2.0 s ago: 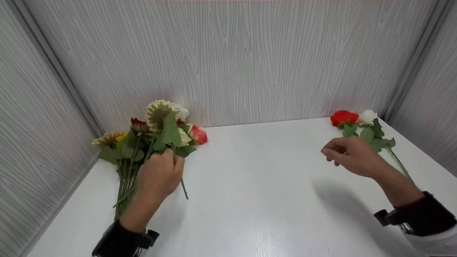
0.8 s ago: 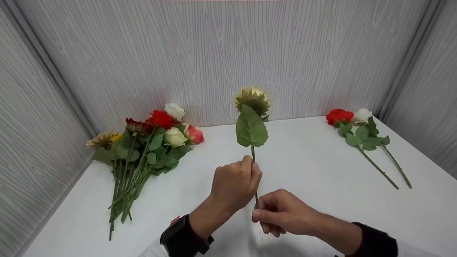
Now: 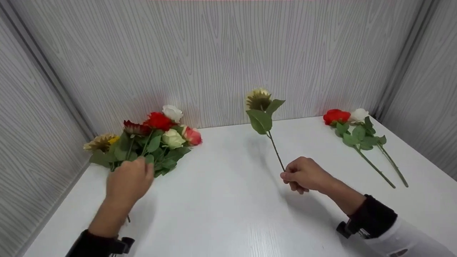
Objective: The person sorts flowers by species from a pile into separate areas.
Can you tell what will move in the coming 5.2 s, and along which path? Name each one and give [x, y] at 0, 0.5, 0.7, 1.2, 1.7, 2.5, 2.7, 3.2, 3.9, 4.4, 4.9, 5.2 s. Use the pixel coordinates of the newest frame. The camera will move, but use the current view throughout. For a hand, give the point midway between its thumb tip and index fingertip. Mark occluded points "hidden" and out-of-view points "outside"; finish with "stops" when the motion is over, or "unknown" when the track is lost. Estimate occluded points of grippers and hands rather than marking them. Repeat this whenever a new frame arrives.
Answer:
cream sunflower: [268, 130] [282, 143] [285, 145] stops
cream sunflower: [107, 158] [107, 158] [99, 163] [97, 157] [121, 131] [244, 123] [260, 123] [251, 124] [267, 146] [274, 150] stops
left hand: [145, 167] [114, 189] [111, 189] [102, 177] [125, 160] [245, 157] [260, 159] [257, 162] [195, 156] [117, 178] [115, 184] [118, 177]
right hand: [281, 177] [305, 175] [306, 181] [300, 190] [292, 177] [261, 191] [261, 198] [269, 192] [293, 180] [293, 194] stops

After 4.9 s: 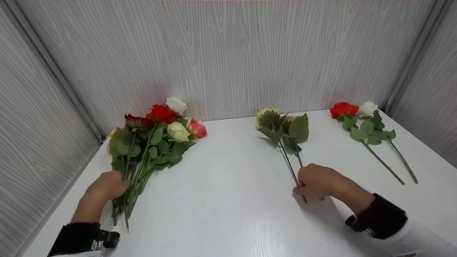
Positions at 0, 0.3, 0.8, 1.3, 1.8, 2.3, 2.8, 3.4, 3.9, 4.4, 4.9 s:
yellow sunflower: [119, 152] [120, 149] [107, 131] [180, 127] [245, 137] [250, 134] [276, 124] [294, 128] [292, 136] stops
large red rose: [151, 143] [151, 143] [151, 143] [151, 143] [151, 143] [151, 143] [151, 143] [155, 152] [153, 148] [175, 136] [230, 144]
left hand: [122, 177] [124, 170] [114, 149] [186, 153] [254, 167] [247, 160] [192, 163] [149, 191] [150, 174] [168, 170] [214, 186]
right hand: [297, 191] [296, 190] [296, 186] [280, 181] [261, 202] [269, 194] [286, 172] [300, 169] [301, 177] [297, 173] [265, 189]

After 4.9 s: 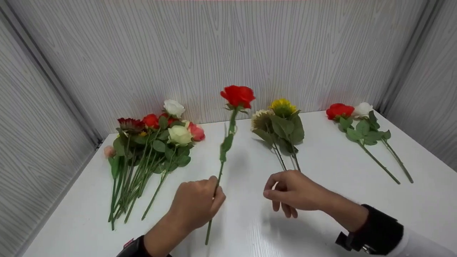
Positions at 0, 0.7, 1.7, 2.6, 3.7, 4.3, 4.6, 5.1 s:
large red rose: [226, 148] [278, 157] [327, 115] [376, 132] [368, 139] stops
cream rose: [169, 162] [169, 162] [169, 162] [169, 162] [194, 140] [246, 151] [300, 176] [300, 172]
left hand: [212, 189] [248, 213] [198, 182] [151, 197] [186, 176] [222, 206] [241, 234] [245, 236]
right hand: [263, 192] [255, 196] [327, 146] [378, 146] [352, 133] [280, 184] [262, 224] [266, 218]

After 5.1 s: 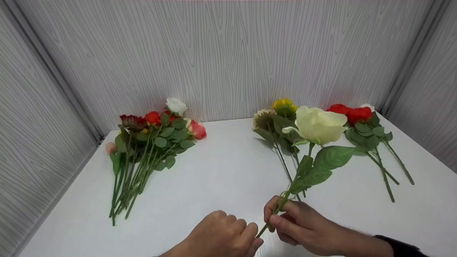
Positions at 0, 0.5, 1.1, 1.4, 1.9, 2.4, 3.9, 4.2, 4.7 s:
cream rose: [303, 171] [320, 142] [344, 110] [361, 103] [385, 115] [373, 140] [358, 146] stops
small red rose: [148, 143] [148, 143] [148, 143] [148, 143] [148, 143] [146, 144] [231, 126] [296, 156] [317, 160]
left hand: [246, 235] [206, 182] [147, 162] [141, 182] [139, 182] [130, 178] [204, 176] [243, 209] [250, 218]
right hand: [267, 217] [281, 178] [324, 138] [342, 131] [375, 138] [375, 160] [297, 163] [266, 190] [269, 201]

